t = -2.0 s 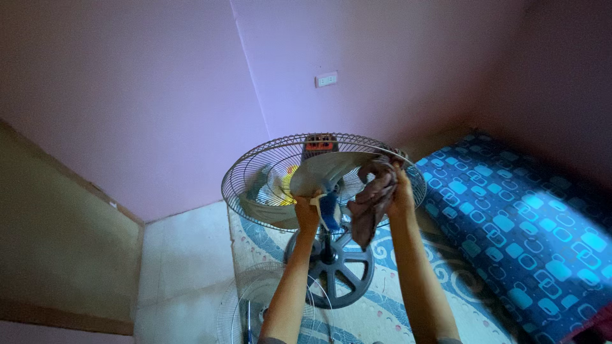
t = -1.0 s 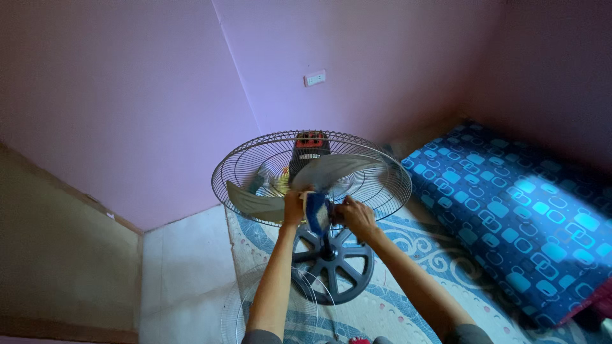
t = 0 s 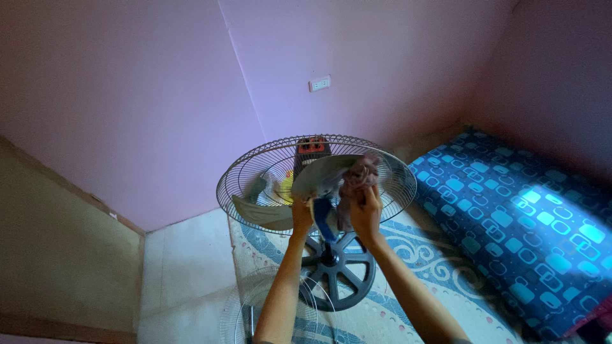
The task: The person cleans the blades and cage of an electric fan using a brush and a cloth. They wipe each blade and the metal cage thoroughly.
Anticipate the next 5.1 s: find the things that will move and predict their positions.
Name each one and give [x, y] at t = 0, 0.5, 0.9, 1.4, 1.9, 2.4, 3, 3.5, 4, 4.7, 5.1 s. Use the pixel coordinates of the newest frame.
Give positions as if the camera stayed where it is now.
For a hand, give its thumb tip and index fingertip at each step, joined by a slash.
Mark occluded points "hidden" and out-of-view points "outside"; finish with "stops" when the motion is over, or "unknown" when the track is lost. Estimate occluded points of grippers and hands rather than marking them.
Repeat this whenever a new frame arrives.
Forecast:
blue-bristled scrub brush: [323, 219] [326, 219] [326, 221] [318, 232] [325, 230] [326, 232] [325, 218] [320, 230] [324, 220] [315, 222] [310, 216]
brownish-purple cloth: [358, 183] [340, 182] [331, 171] [322, 190] [320, 176] [341, 198] [328, 172] [335, 193] [313, 176] [311, 162] [301, 173]
left hand: [321, 202]/[307, 187] [320, 195]/[306, 183] [317, 198]/[309, 184] [317, 208]/[311, 192] [322, 208]/[316, 191] [325, 206]/[322, 191] [322, 199]/[319, 194] [319, 209]/[316, 197] [316, 201]/[300, 187] [305, 199]/[292, 187] [296, 194]/[290, 184]
right hand: [354, 190]/[357, 178] [334, 196]/[317, 189] [334, 187]/[323, 175] [331, 210]/[313, 203] [328, 193]/[317, 183] [342, 207]/[327, 202] [333, 186]/[322, 179] [331, 200]/[316, 193] [317, 188]/[309, 182] [318, 175]/[312, 160] [310, 190]/[295, 185]

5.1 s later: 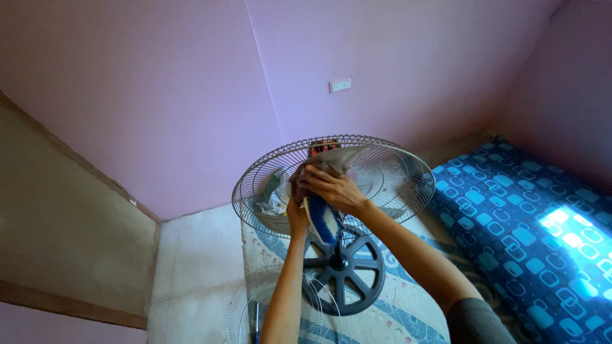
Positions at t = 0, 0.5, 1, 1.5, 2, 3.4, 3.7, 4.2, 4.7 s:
blue-bristled scrub brush: [322, 219] [321, 218] [322, 218] [322, 217] [317, 219] [310, 216] [315, 216] [307, 203] [318, 199]
brownish-purple cloth: [316, 175] [367, 171] [335, 186] [330, 177] [354, 197] [342, 203] [344, 215] [344, 202] [340, 216]
left hand: [310, 196]/[304, 185] [312, 198]/[310, 190] [311, 197]/[308, 188] [311, 198]/[306, 189] [306, 199]/[305, 192] [307, 191]/[306, 186] [313, 189]/[305, 178] [306, 175]/[302, 166] [315, 173]/[296, 150]
right hand: [323, 193]/[308, 187] [370, 162]/[366, 147] [342, 197]/[335, 182] [340, 191]/[335, 175] [363, 163]/[357, 156] [347, 171]/[340, 175] [348, 196]/[342, 198] [378, 156]/[365, 151] [344, 170]/[333, 176]

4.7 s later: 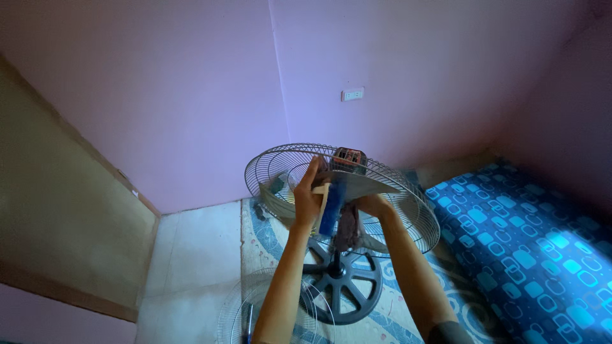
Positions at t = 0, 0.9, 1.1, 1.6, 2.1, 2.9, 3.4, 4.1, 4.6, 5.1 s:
blue-bristled scrub brush: [330, 207] [319, 204] [322, 205] [323, 204] [331, 208] [332, 209] [320, 206] [333, 212] [325, 234] [322, 235]
brownish-purple cloth: [347, 226] [345, 225] [348, 215] [346, 224] [367, 217] [364, 224] [354, 225] [383, 219] [388, 233] [365, 217]
left hand: [329, 181]/[313, 157] [313, 179]/[310, 179] [314, 178]/[312, 178] [312, 175]/[312, 179] [328, 181]/[320, 184] [331, 185]/[327, 185] [316, 181]/[313, 177] [337, 189]/[333, 177] [320, 206]/[309, 195] [309, 207]/[309, 200]
right hand: [354, 180]/[343, 185] [341, 186]/[333, 193] [374, 175]/[359, 176] [358, 183]/[346, 180] [394, 184]/[380, 180] [384, 188]/[372, 185] [343, 191]/[334, 196] [424, 216]/[417, 202] [369, 227]/[367, 218] [356, 227]/[354, 226]

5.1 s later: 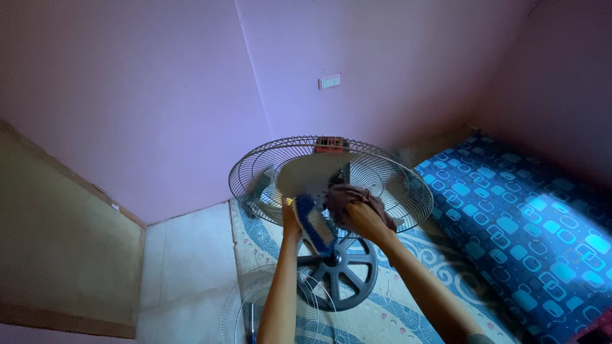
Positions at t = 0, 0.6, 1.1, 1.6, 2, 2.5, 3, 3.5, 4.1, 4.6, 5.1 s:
blue-bristled scrub brush: [315, 226] [329, 215] [325, 216] [322, 218] [325, 216] [331, 217] [331, 218] [331, 216] [334, 214] [333, 218] [330, 235]
brownish-purple cloth: [356, 203] [351, 200] [353, 191] [343, 196] [341, 186] [359, 184] [344, 186] [344, 187] [367, 187] [382, 206] [341, 181]
left hand: [299, 199]/[298, 192] [318, 196]/[315, 191] [314, 197]/[311, 190] [307, 196]/[304, 186] [315, 199]/[304, 188] [320, 200]/[314, 189] [322, 201]/[317, 193] [322, 198]/[308, 190] [330, 197]/[317, 188] [329, 202]/[309, 188] [328, 203]/[325, 197]
right hand: [348, 214]/[346, 212] [362, 180]/[358, 182] [368, 165]/[364, 168] [327, 192]/[325, 191] [349, 173]/[347, 183] [385, 162]/[372, 155] [332, 190]/[331, 191] [350, 175]/[348, 175] [395, 159]/[392, 155] [408, 175]/[405, 184] [341, 184]/[335, 177]

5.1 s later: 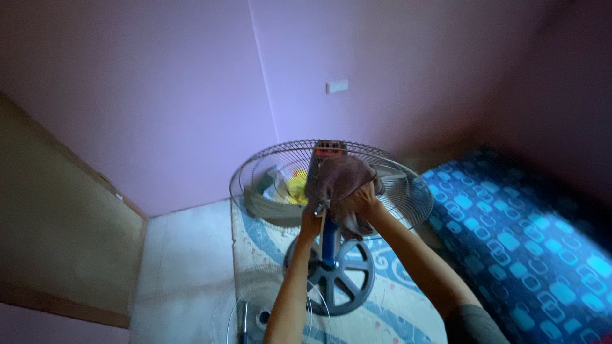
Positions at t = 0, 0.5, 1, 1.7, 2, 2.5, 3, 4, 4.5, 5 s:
blue-bristled scrub brush: [328, 238] [326, 244] [330, 231] [322, 234] [326, 232] [327, 240] [327, 235] [338, 235] [343, 235] [351, 230]
brownish-purple cloth: [342, 185] [325, 199] [328, 176] [325, 194] [330, 170] [336, 203] [331, 173] [354, 185] [451, 200] [395, 210]
left hand: [328, 206]/[325, 201] [326, 213]/[318, 195] [328, 208]/[326, 199] [322, 205]/[322, 196] [324, 208]/[323, 197] [325, 207]/[327, 203] [323, 205]/[320, 194] [340, 208]/[333, 196] [341, 208]/[339, 197] [347, 214]/[345, 201]
right hand: [342, 188]/[337, 181] [326, 201]/[319, 193] [329, 185]/[326, 174] [327, 204]/[321, 194] [323, 185]/[319, 173] [336, 218]/[328, 206] [320, 184]/[316, 169] [358, 176]/[350, 165] [434, 189]/[415, 176] [427, 186]/[408, 182]

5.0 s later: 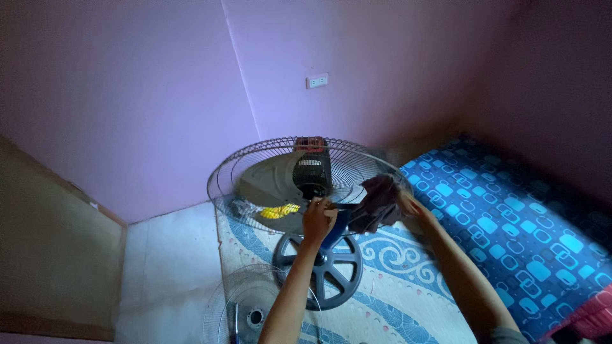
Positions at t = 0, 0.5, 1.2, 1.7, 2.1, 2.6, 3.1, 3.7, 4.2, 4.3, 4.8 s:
blue-bristled scrub brush: [337, 226] [334, 233] [325, 239] [319, 244] [330, 237] [334, 238] [325, 234] [314, 229] [318, 227] [320, 229] [310, 221]
brownish-purple cloth: [379, 204] [365, 247] [347, 253] [318, 260] [349, 250] [349, 267] [375, 244] [367, 237] [371, 239] [373, 242] [370, 274]
left hand: [331, 211]/[329, 198] [320, 212]/[312, 210] [315, 217]/[307, 212] [319, 217]/[307, 211] [330, 217]/[321, 206] [320, 214]/[324, 209] [311, 210]/[324, 211] [303, 202]/[321, 205] [303, 202]/[317, 203] stops
right hand: [408, 179]/[390, 175] [368, 199]/[354, 208] [324, 222]/[327, 229] [321, 219]/[317, 229] [327, 221]/[324, 230] [368, 226]/[351, 228] [375, 225]/[361, 227] [369, 220]/[371, 223] [395, 223]/[380, 218] [400, 229]/[380, 223] [381, 250]/[361, 249]

